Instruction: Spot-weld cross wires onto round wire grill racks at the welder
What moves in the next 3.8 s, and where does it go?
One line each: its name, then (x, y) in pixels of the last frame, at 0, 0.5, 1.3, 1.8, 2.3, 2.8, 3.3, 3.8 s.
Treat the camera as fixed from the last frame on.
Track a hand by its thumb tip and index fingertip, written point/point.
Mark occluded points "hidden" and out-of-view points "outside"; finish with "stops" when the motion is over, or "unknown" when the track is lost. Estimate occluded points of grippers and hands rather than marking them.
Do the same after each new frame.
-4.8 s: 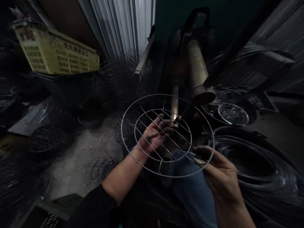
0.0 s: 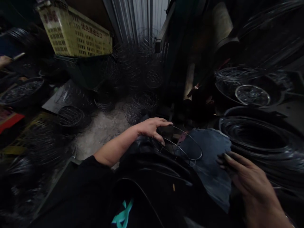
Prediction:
round wire grill rack: (178, 142) (186, 123) (194, 100) (194, 95) (192, 92) (193, 94) (188, 98) (174, 116)
left hand: (164, 139)/(173, 125) (165, 124)/(171, 108) (177, 108)/(179, 95) (177, 101)/(179, 88) (178, 101)/(179, 87) (178, 101)/(180, 88) (176, 102)/(181, 90) (158, 116)/(176, 127)
right hand: (221, 160)/(224, 154) (217, 129)/(221, 125) (194, 98)/(195, 101) (193, 94)/(195, 95) (193, 91)/(195, 93) (191, 98)/(192, 99) (190, 100)/(193, 100) (183, 122)/(189, 120)

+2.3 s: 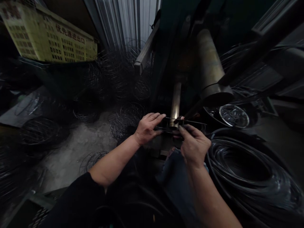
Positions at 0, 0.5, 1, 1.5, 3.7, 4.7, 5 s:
round wire grill rack: (179, 125) (180, 127) (175, 133) (158, 158) (160, 139) (176, 154) (170, 150)
left hand: (164, 131)/(165, 116) (164, 131)/(166, 116) (161, 134)/(167, 121) (141, 150)/(161, 166) (147, 145)/(148, 114) (175, 179)/(161, 126) (173, 182)/(163, 128)
right hand: (180, 126)/(182, 126) (178, 133)/(179, 131) (177, 138)/(181, 134) (168, 182)/(176, 175) unknown

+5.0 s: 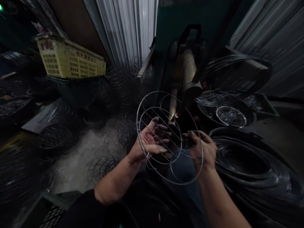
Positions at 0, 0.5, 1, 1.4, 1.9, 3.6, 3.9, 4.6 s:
round wire grill rack: (166, 137) (159, 126) (158, 125) (157, 127) (156, 132) (152, 163) (159, 175) (146, 189)
left hand: (166, 153)/(159, 118) (156, 134)/(153, 112) (154, 133)/(150, 112) (154, 135)/(149, 114) (153, 142)/(149, 120) (141, 160)/(156, 160) (152, 168)/(165, 165) (130, 186)/(145, 166)
right hand: (190, 132)/(197, 132) (184, 117)/(191, 117) (195, 130)/(198, 130) (185, 139)/(187, 139) (188, 160)/(188, 160) outside unknown

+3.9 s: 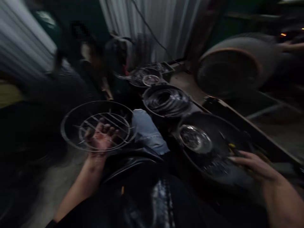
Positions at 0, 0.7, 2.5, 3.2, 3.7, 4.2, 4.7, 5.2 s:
round wire grill rack: (101, 128) (92, 138) (114, 135) stops
yellow and black handled pliers: (216, 161) (146, 137) hidden (124, 132) (128, 129) (124, 134) (124, 135) (127, 134)
left hand: (89, 125)/(103, 121) (73, 141)/(87, 129) (114, 144)/(110, 128) (113, 145)/(109, 128) (113, 144)/(108, 127) (113, 144)/(106, 127) stops

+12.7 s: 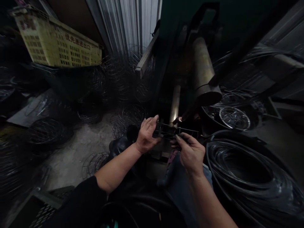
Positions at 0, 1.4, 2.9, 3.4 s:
round wire grill rack: (175, 132) (176, 128) (143, 157) (146, 149)
left hand: (163, 135)/(158, 116) (166, 130)/(164, 117) (133, 136)/(145, 134) (140, 135)/(146, 133)
right hand: (177, 136)/(179, 134) (177, 130)/(179, 129) (174, 161)/(180, 156) (178, 159)/(182, 155)

